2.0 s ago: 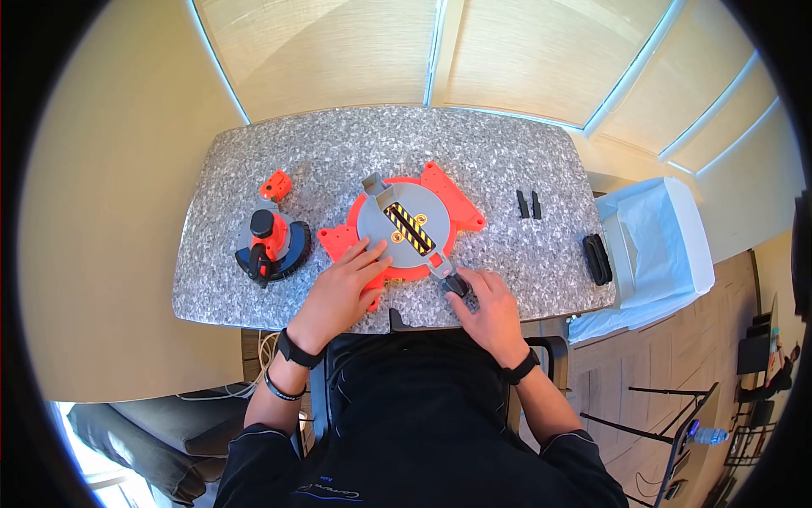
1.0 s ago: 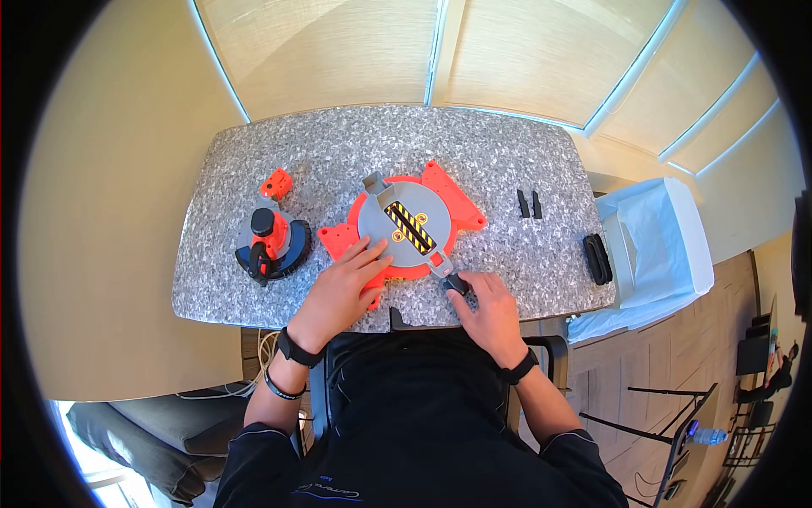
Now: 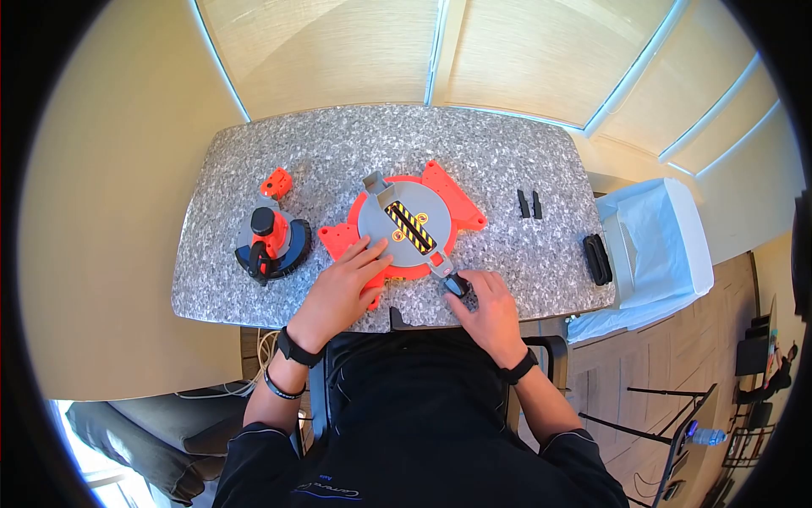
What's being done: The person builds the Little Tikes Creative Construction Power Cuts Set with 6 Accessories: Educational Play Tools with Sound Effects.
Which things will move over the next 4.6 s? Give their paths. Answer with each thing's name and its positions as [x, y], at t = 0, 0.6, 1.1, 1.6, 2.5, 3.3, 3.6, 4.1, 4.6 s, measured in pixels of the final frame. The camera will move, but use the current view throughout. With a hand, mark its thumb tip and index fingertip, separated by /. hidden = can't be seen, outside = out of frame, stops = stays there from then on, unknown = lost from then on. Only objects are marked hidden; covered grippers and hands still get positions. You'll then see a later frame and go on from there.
red toy miter saw base with gray turntable: [403, 226] [403, 226] [403, 226] [407, 231] [425, 232] [432, 235] stops
black plastic knob: [457, 284] [459, 287] [459, 289] [459, 291] [437, 310] stops
right hand: [450, 292]/[462, 274] [453, 294]/[465, 274] [484, 258]/[489, 231] [478, 246]/[479, 206] [493, 280]/[496, 250] [496, 283]/[498, 258] [506, 270]/[501, 256] [547, 208]/[556, 206] [536, 213]/[549, 211]

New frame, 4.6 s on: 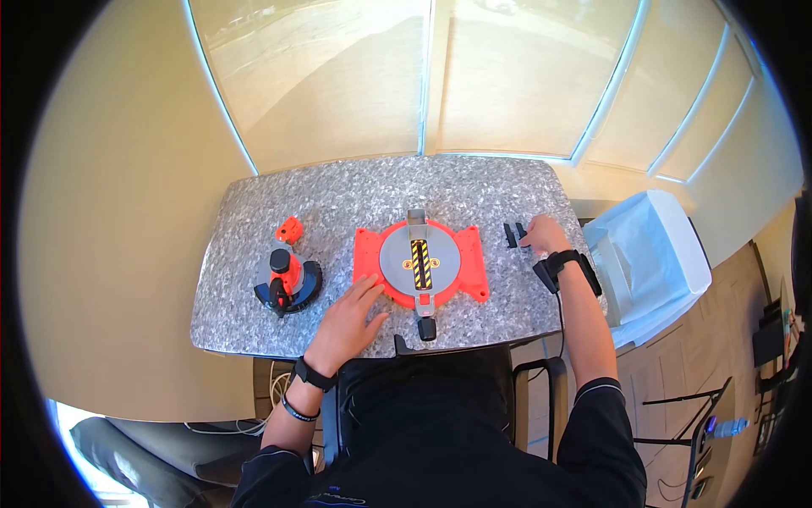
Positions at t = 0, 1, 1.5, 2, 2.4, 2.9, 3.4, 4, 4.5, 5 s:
small black plastic fence piece: [521, 234] [481, 220] [461, 242] [457, 248] stops
right hand: [519, 239]/[531, 236] [493, 221]/[491, 214] [475, 240]/[469, 235] [471, 246]/[467, 241] stops

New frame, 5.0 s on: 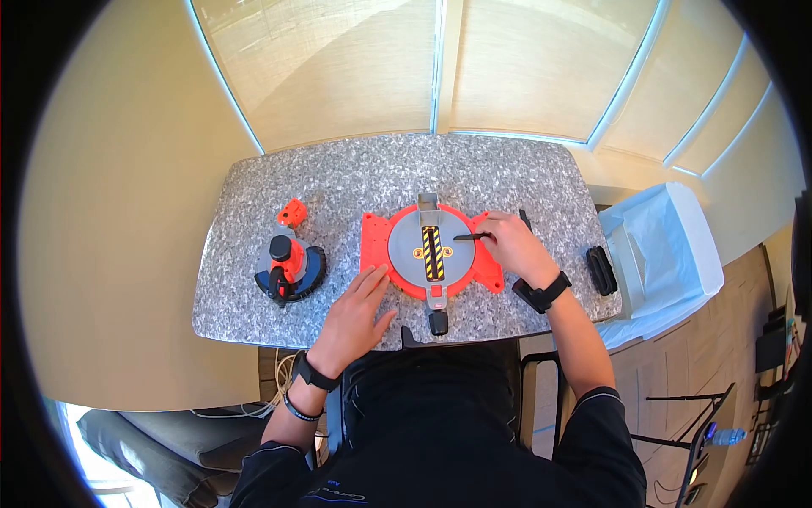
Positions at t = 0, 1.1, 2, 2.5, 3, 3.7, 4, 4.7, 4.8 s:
small black plastic fence piece: [524, 221] [525, 222] [526, 227] [513, 241] [470, 296] [439, 286] [400, 239] [391, 235] [392, 235]
left hand: [392, 310]/[388, 274] [389, 306]/[387, 276] [388, 302]/[389, 273] [408, 293]/[408, 263] [448, 291]/[457, 268] [426, 288]/[435, 278] [385, 242]/[394, 231] [376, 232]/[382, 224] [375, 232]/[381, 225]
right hand: [485, 234]/[480, 232] [524, 224]/[532, 212] [527, 236]/[530, 223] [519, 243]/[515, 233] [478, 292]/[467, 284] [463, 288]/[448, 278] [481, 266]/[473, 243] [490, 271]/[490, 228] unknown

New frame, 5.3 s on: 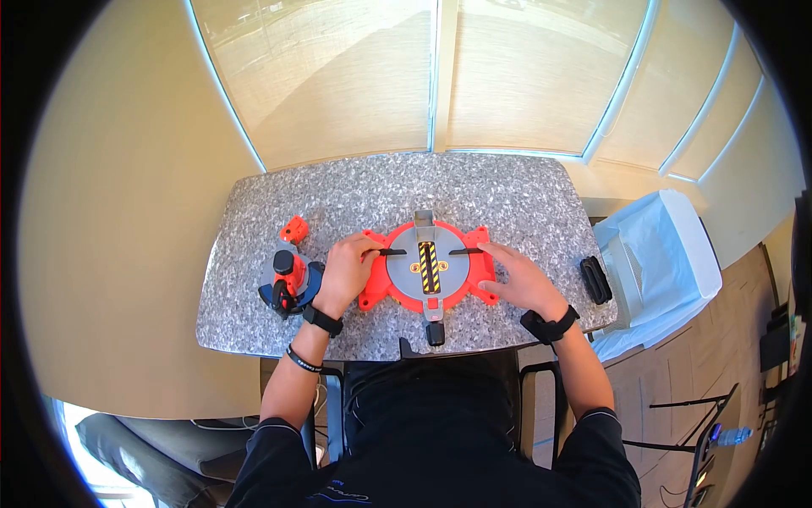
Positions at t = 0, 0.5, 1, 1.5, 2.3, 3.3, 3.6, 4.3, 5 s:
red, gray and black toy saw arm: [291, 272] [291, 272] [291, 272] [291, 272] [291, 272] [291, 272] [291, 274] [286, 269] [344, 279]
left hand: [373, 249]/[378, 244] [372, 249]/[376, 247] [375, 251]/[379, 247] [374, 251]/[380, 246] [366, 285]/[365, 254] [257, 273]/[255, 278] [267, 273]/[264, 286] [260, 266]/[258, 276] [317, 267]/[305, 264]
right hand: [482, 283]/[482, 243] [482, 283]/[481, 242] [481, 282]/[481, 242] [481, 282]/[481, 242] [481, 284]/[480, 241] [505, 273]/[506, 236] [508, 271]/[509, 235] [505, 266]/[506, 232] [452, 238]/[442, 199]

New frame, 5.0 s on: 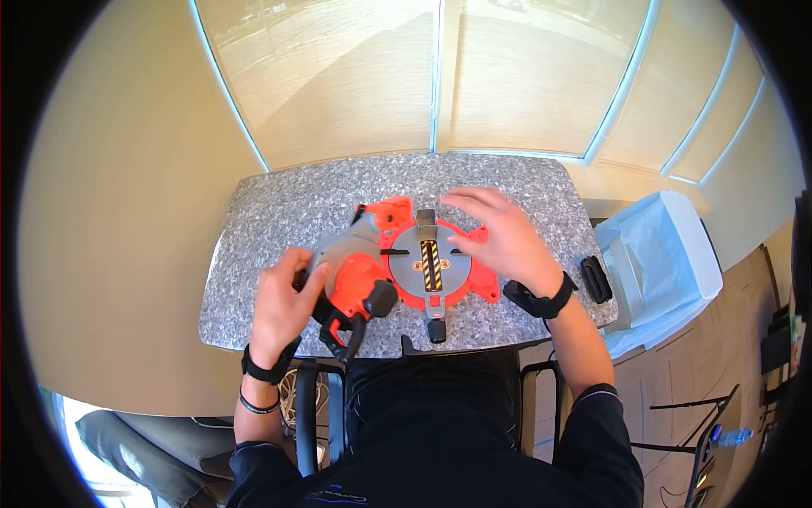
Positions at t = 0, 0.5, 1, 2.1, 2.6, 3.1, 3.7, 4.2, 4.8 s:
red, gray and black toy saw arm: [351, 273] [399, 280] [410, 270] [450, 191] [443, 207] [445, 214] [445, 218] stops
left hand: [323, 264]/[311, 261] [376, 270]/[359, 262] [368, 254]/[366, 233] [395, 301]/[395, 276] stops
right hand: [456, 235]/[446, 198] [436, 233]/[427, 210] [440, 230]/[429, 204] [431, 203]/[425, 196] [429, 210]/[424, 201] [429, 218]/[420, 200] [426, 220]/[419, 204] [430, 223]/[422, 208] [431, 224]/[417, 205]

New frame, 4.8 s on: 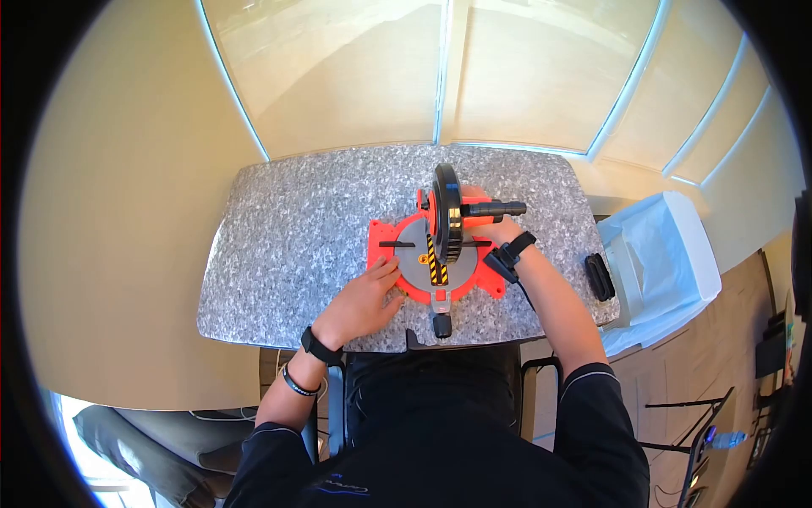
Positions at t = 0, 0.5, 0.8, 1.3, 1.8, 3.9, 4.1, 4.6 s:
red, gray and black toy saw arm: [452, 213] [451, 213] [451, 213] [451, 215] [450, 232] [450, 234] [450, 226] [451, 217]
right hand: [439, 216]/[425, 195] [479, 207]/[471, 187] [520, 181]/[515, 172] [503, 209]/[503, 201] [500, 248]/[501, 237] [486, 266]/[493, 245] [490, 242]/[491, 224] [492, 223]/[489, 206]

